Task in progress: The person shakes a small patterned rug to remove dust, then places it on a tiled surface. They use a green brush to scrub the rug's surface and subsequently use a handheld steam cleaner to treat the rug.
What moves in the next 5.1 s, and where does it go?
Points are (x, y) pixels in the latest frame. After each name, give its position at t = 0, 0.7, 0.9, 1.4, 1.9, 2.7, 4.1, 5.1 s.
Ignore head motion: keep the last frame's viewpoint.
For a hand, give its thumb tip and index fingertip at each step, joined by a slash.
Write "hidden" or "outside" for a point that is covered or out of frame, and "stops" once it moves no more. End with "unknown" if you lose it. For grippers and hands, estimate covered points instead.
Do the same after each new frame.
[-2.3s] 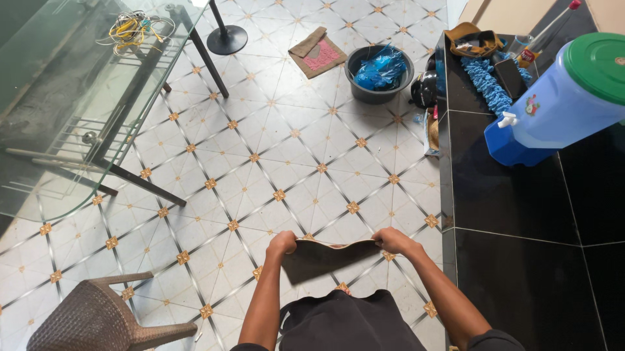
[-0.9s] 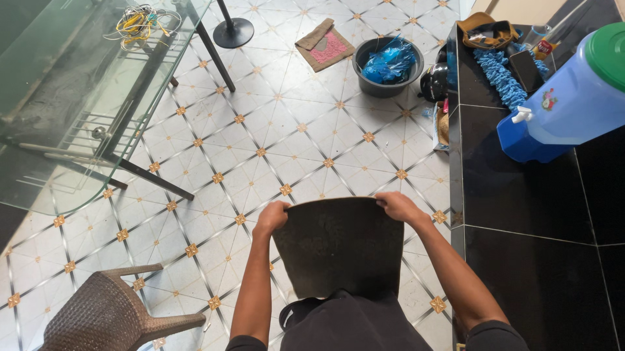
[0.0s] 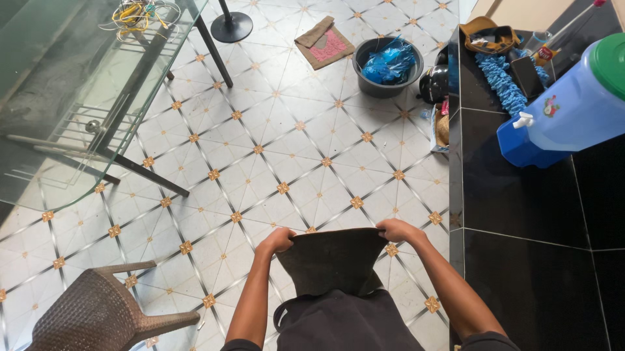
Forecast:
seashell-patterned rug: (332, 259) (333, 138) (330, 160) (338, 227) (327, 195) (341, 135) (329, 208) (332, 160)
left hand: (290, 244)/(297, 240) (269, 178)/(282, 164) (284, 230)/(296, 226) (275, 196)/(287, 183) (293, 229)/(301, 223) (269, 158)/(280, 145) (288, 214)/(297, 210) (289, 211)/(299, 205)
right hand: (380, 234)/(378, 231) (410, 156)/(399, 143) (377, 219)/(372, 220) (389, 179)/(377, 167) (383, 235)/(377, 234) (426, 131)/(425, 113) (384, 207)/(381, 206) (386, 192)/(385, 193)

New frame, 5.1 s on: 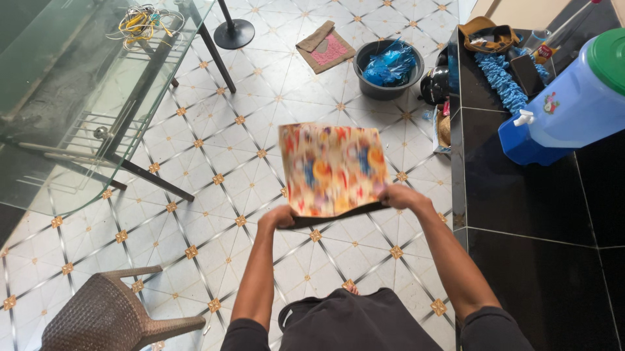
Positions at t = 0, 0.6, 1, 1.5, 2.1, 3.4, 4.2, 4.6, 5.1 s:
seashell-patterned rug: (333, 173) (344, 252) (334, 219) (344, 224) (328, 167) (346, 266) (327, 199) (337, 268) (345, 153)
left hand: (291, 224)/(301, 218) (293, 226)/(296, 222) (294, 226)/(295, 216) (289, 210)/(296, 206) (297, 232)/(300, 233) (297, 246)/(297, 243) (298, 248)/(295, 240) (295, 252)/(292, 248) (276, 172)/(284, 154)
right hand: (387, 204)/(386, 205) (382, 213)/(380, 210) (376, 222)/(377, 209) (379, 200)/(375, 198) (391, 219)/(374, 209) (384, 229)/(378, 226) (380, 239)/(372, 239) (374, 235)/(368, 234) (405, 157)/(395, 140)

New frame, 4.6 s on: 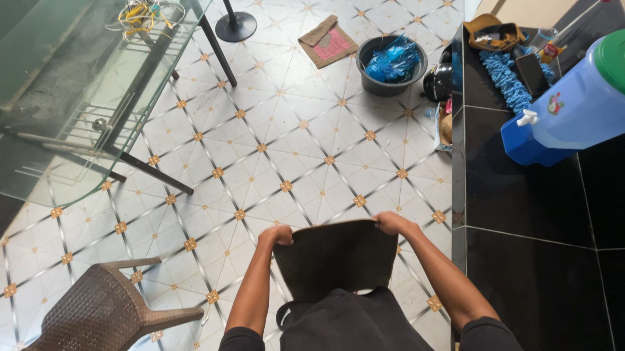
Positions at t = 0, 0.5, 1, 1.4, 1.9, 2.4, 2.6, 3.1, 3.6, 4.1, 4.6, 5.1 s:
seashell-patterned rug: (336, 257) (346, 142) (335, 246) (338, 178) (332, 247) (344, 200) (345, 155) (334, 252) (348, 203) (422, 156) (437, 210) (438, 235)
left hand: (293, 241)/(291, 237) (275, 160)/(284, 142) (287, 226)/(290, 221) (270, 170)/(280, 153) (277, 239)/(283, 232) (263, 182)/(272, 159) (264, 186)/(277, 167) (282, 225)/(288, 222) (303, 198)/(307, 191) (350, 195)/(357, 192) (370, 223)/(375, 220) (395, 209)/(397, 201)
right hand: (374, 226)/(368, 224) (409, 147)/(399, 129) (382, 214)/(377, 211) (397, 150)/(392, 131) (388, 234)/(378, 234) (403, 157)/(403, 139) (406, 158)/(405, 143) (391, 215)/(382, 213) (414, 170)/(403, 165) (492, 141)/(492, 124) (514, 181)/(504, 172) (524, 204)/(514, 194)

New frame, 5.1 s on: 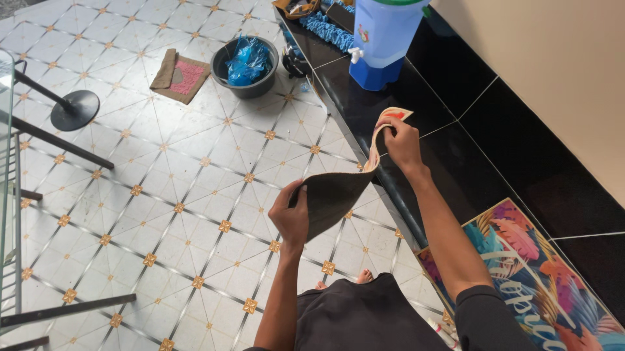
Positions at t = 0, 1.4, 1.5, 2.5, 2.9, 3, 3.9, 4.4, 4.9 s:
seashell-patterned rug: (347, 185) (507, 147) (511, 144) (535, 156) (544, 178) (550, 181) (493, 209) (490, 213) (491, 221)
left hand: (303, 186)/(300, 179) (523, 188)/(526, 185) (528, 188)/(534, 183) (548, 216)/(561, 218) (566, 248)/(583, 252) (570, 252)/(586, 257) (525, 295)/(532, 298) (507, 302)/(528, 301) (497, 306)/(525, 312)
right hand: (387, 125)/(378, 122) (582, 146)/(602, 134) (591, 147)/(597, 140) outside outside outside (592, 259)/(615, 265) (581, 270)/(596, 275) (595, 287)/(599, 290)

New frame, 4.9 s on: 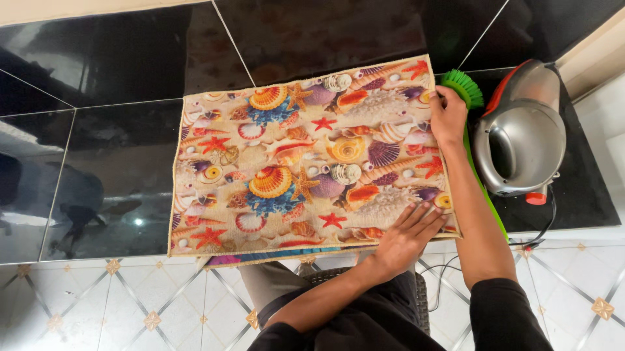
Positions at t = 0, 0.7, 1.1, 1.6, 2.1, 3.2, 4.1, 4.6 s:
seashell-patterned rug: (311, 162) (298, 164) (308, 160) (317, 165) (316, 166) (311, 168) (289, 194) (282, 200)
left hand: (421, 236)/(443, 215) (407, 237)/(426, 219) (425, 230)/(446, 213) (438, 233)/(456, 217) (451, 237)/(455, 218) (446, 234)/(451, 220) (417, 289)/(421, 280) (350, 302)/(362, 278)
right hand: (433, 94)/(437, 90) (415, 105)/(415, 107) (423, 111)/(417, 109) (440, 108)/(432, 103) (400, 124)/(413, 97) (379, 116)/(388, 95) (369, 136)/(381, 119) (377, 142)/(395, 126)

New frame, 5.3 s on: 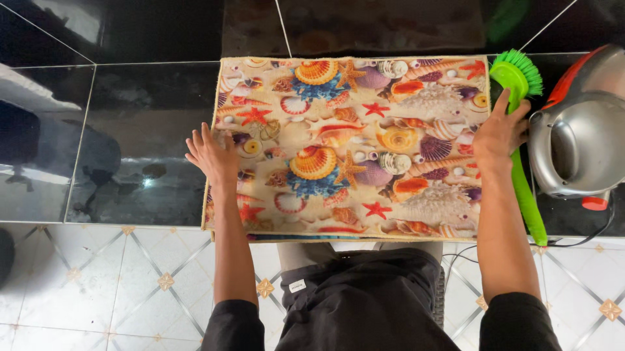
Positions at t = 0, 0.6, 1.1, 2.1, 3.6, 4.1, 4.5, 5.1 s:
green long-handled brush: (515, 146) (480, 102) (346, 152) (368, 155) (337, 148) (306, 197) (296, 176) (277, 200)
left hand: (230, 135)/(207, 121) (239, 136)/(220, 119) (300, 159)/(289, 143) (327, 199)/(320, 180) (341, 199)/(335, 178) (340, 204)/(336, 186) (339, 199)/(333, 180) (336, 206)/(333, 188)
right hand: (482, 129)/(508, 91) (475, 101)/(491, 72) (341, 126)/(329, 116) (361, 142)/(363, 118) (332, 145)/(333, 140) (305, 182)/(305, 168) (296, 167)/(294, 162) (279, 193)/(275, 182)

